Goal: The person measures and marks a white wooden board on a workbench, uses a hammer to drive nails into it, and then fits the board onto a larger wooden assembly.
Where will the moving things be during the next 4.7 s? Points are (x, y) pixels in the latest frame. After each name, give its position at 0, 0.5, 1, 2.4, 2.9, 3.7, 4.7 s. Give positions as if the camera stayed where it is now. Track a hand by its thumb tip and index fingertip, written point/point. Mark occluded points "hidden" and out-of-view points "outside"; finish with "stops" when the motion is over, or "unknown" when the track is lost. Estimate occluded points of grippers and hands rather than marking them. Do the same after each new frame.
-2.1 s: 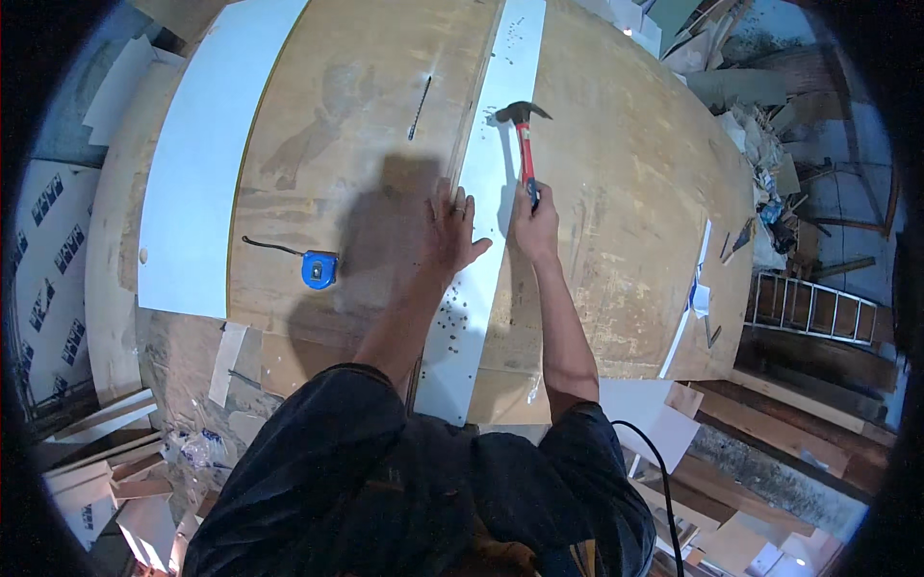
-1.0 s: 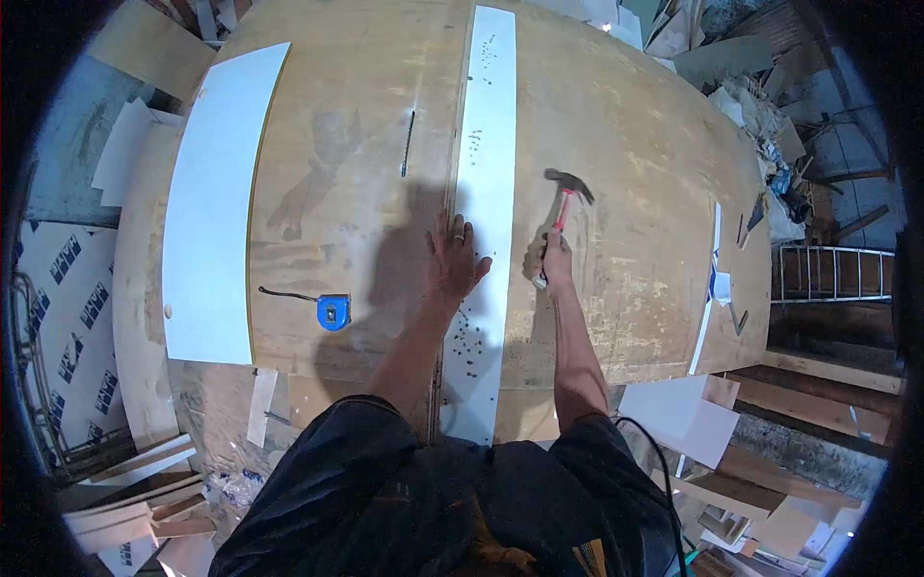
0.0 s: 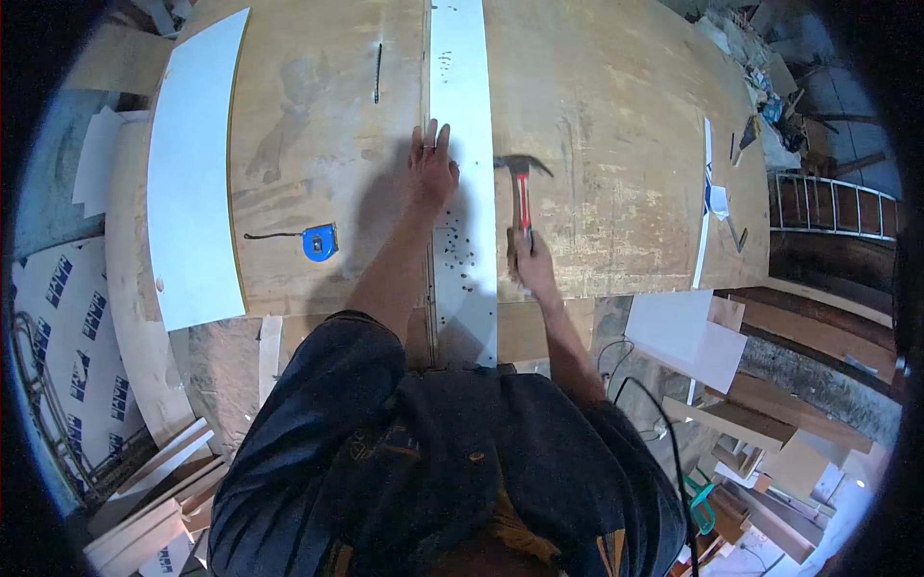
red-handled claw hammer: (523, 199) (524, 283) (513, 262) (510, 26) (563, 118) stops
blue tape measure: (319, 241) (319, 241) (319, 241) (319, 241) (319, 241) (364, 317) (256, 140)
left hand: (450, 161)/(441, 126) (439, 160)/(428, 124) (445, 162)/(433, 125) (460, 179)/(450, 148) (409, 227)/(394, 202) (370, 330)/(358, 301) (266, 140)/(268, 140)
right hand: (516, 232)/(511, 240) (509, 310)/(518, 301) (505, 305)/(513, 301) (504, 42)/(501, 57) (604, 268)/(612, 259) (374, 313)/(373, 300) (536, 147)/(541, 146)

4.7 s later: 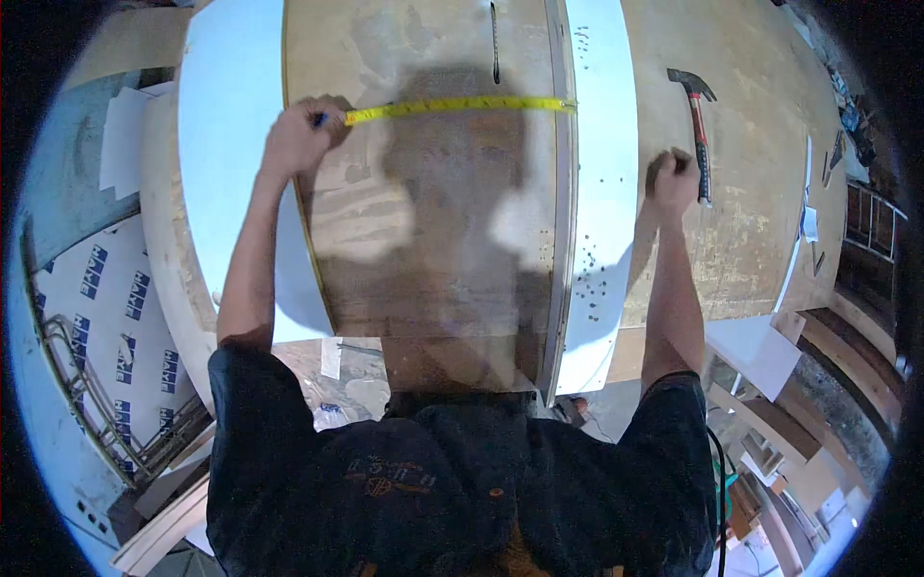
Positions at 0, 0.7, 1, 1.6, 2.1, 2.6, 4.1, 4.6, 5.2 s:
red-handled claw hammer: (697, 127) (697, 127) (697, 127) (697, 127) (697, 127) (697, 127) (697, 127) (697, 127) (690, 107)
blue tape measure: (319, 120) (313, 88) (318, 84) (313, 88) (299, 94) (296, 94) (304, 90) (301, 92) (320, 87)
left hand: (338, 124)/(338, 123) (330, 88)/(328, 88) (336, 84)/(332, 85) (333, 84)/(330, 87) (328, 84)/(324, 90) (324, 84)/(320, 91) (327, 81)/(314, 86) (326, 82)/(314, 84) (341, 78)/(328, 81)
right hand: (665, 151)/(667, 149) (665, 156)/(671, 154) (666, 155)/(672, 154) (665, 155)/(670, 153) (664, 156)/(668, 153) (662, 154)/(667, 151) (661, 153)/(666, 149) (661, 154)/(666, 150) (679, 135)/(693, 127)

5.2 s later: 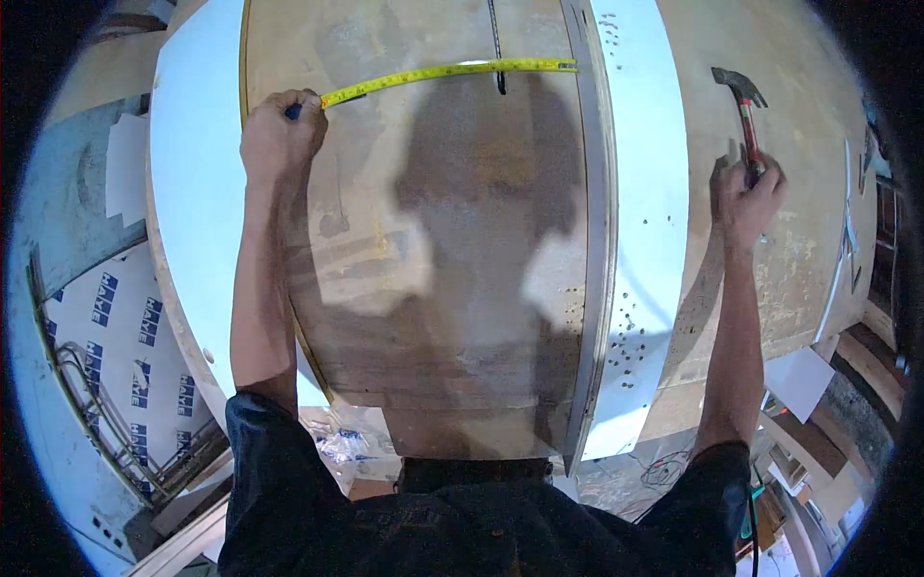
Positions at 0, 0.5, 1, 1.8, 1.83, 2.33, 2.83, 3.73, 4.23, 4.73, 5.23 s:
red-handled claw hammer: (748, 127) (729, 177) (473, 309) (583, 361) (597, 378) (644, 471) (443, 520) (606, 473) (553, 448) (670, 448) (744, 305)
blue tape measure: (294, 111) (308, 111) (319, 103) (324, 123) (319, 138) (408, 248) (702, 289) (791, 197) stops
left hand: (319, 98)/(307, 102) (316, 105)/(318, 107) (331, 103)/(331, 102) (333, 122)/(326, 119) (332, 132)/(324, 127) (446, 260)/(438, 227) (701, 313)/(714, 291) (582, 365)/(591, 318) (487, 350)/(476, 337) (302, 429)/(293, 417) (331, 443)/(326, 431)
right hand: (738, 163)/(753, 153) (721, 183)/(707, 190) (510, 357)/(521, 321) (562, 416)/(581, 387) (572, 428)/(594, 400) (617, 485)/(628, 474) (448, 503)/(446, 503) (595, 475)/(589, 471) (542, 454)/(531, 452) (649, 454)/(658, 446) (727, 322)/(732, 309)

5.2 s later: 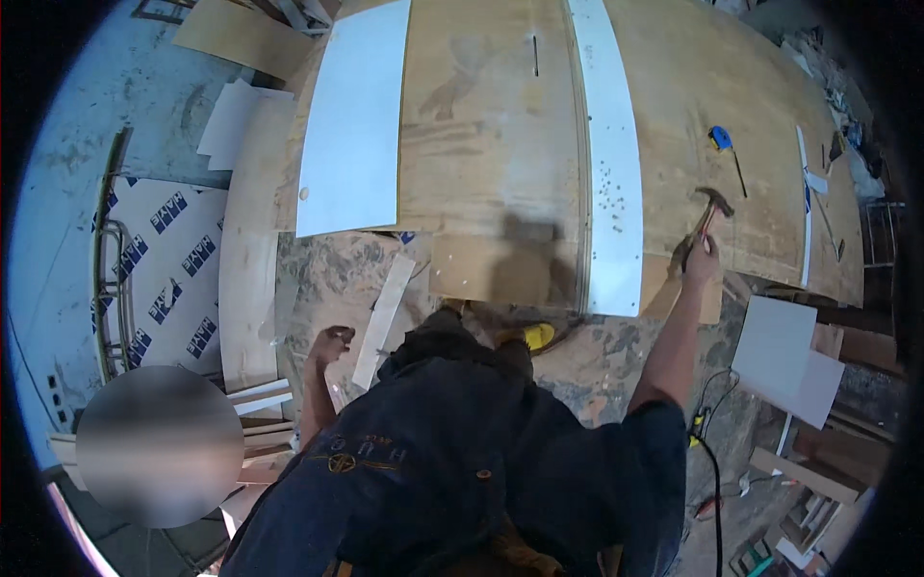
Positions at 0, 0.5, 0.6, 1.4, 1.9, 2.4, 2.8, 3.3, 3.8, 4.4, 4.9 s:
red-handled claw hammer: (707, 221) (683, 190) stops
wide white panel with hinge holes: (354, 118) (354, 118) (355, 127) (366, 150) stops
black power plug with cord: hidden hidden hidden hidden hidden hidden (379, 322) (379, 322) (372, 308) (376, 261) (411, 228)
left hand: (353, 331)/(350, 330) (347, 251)/(344, 230) (356, 239)/(357, 212) (412, 222)/(436, 191) (374, 212)/(394, 194) (379, 222)/(402, 194) (380, 221)/(401, 189) (355, 169)/(367, 148) (338, 177)/(343, 148) (384, 230)/(407, 210) (388, 230)/(412, 213)
right hand: (697, 235)/(702, 233) (652, 286)/(658, 275) (611, 353)/(612, 339) (470, 438)/(471, 434) (446, 356)/(452, 352) (407, 396)/(408, 393) (388, 391)/(386, 392) (373, 330)/(374, 329) (363, 302)/(367, 298) (377, 271)/(383, 263) (403, 243)/(411, 239)

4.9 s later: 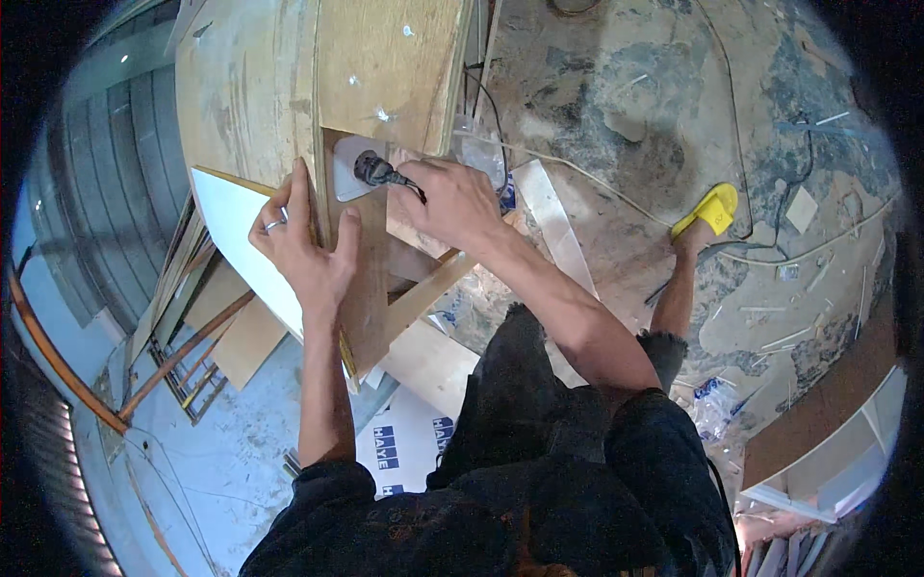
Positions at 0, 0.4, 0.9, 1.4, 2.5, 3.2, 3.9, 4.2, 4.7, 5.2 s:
wide white panel with hinge holes: (243, 231) (243, 231) (243, 231) (243, 231) (243, 231) (242, 247) (238, 258) (236, 270) (314, 281) (362, 225)
black power plug with cord: (374, 170) (374, 163) (371, 160) (392, 167) (415, 142) hidden hidden hidden hidden hidden
left hand: (346, 216)/(302, 164) (349, 213)/(304, 162) (342, 214)/(299, 162) (352, 194)/(318, 162) (335, 195)/(327, 188) (356, 331)/(352, 329) (373, 326)/(388, 326) (413, 355)/(426, 349) (352, 292)/(355, 277) (420, 247)/(392, 231)
right hand: (400, 191)/(404, 175) (413, 181)/(402, 156) (404, 180)/(404, 168) (399, 188)/(408, 169) (406, 150)/(421, 144) (812, 287)/(814, 287) (366, 297)/(396, 282) (376, 303)/(400, 300) (613, 384)/(622, 365) (816, 336)/(800, 332)

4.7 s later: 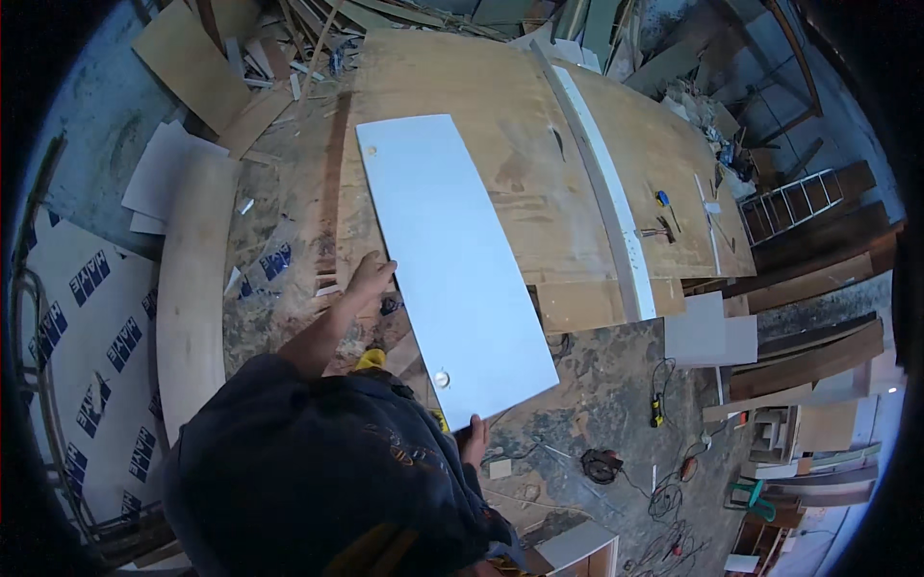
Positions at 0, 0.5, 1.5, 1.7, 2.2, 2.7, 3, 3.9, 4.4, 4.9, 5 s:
wide white panel with hinge holes: (450, 267) (505, 304) (576, 322) (581, 325) (589, 338) (583, 323) (582, 309) (575, 271) (572, 264) stops
left hand: (394, 263)/(386, 255) (465, 312)/(453, 290) (530, 321)/(517, 327) (531, 318)/(521, 323) (534, 309)/(513, 301) (527, 273)/(509, 255) (523, 269)/(506, 251) (518, 227)/(499, 210) (516, 216)/(497, 199) stops
right hand: (477, 414)/(473, 414) (539, 449)/(528, 451) (567, 467)/(556, 470) (570, 464)/(562, 465) (570, 459)/(565, 455) (558, 454)/(554, 454) (562, 428)/(556, 429) (562, 398)/(555, 401) stops

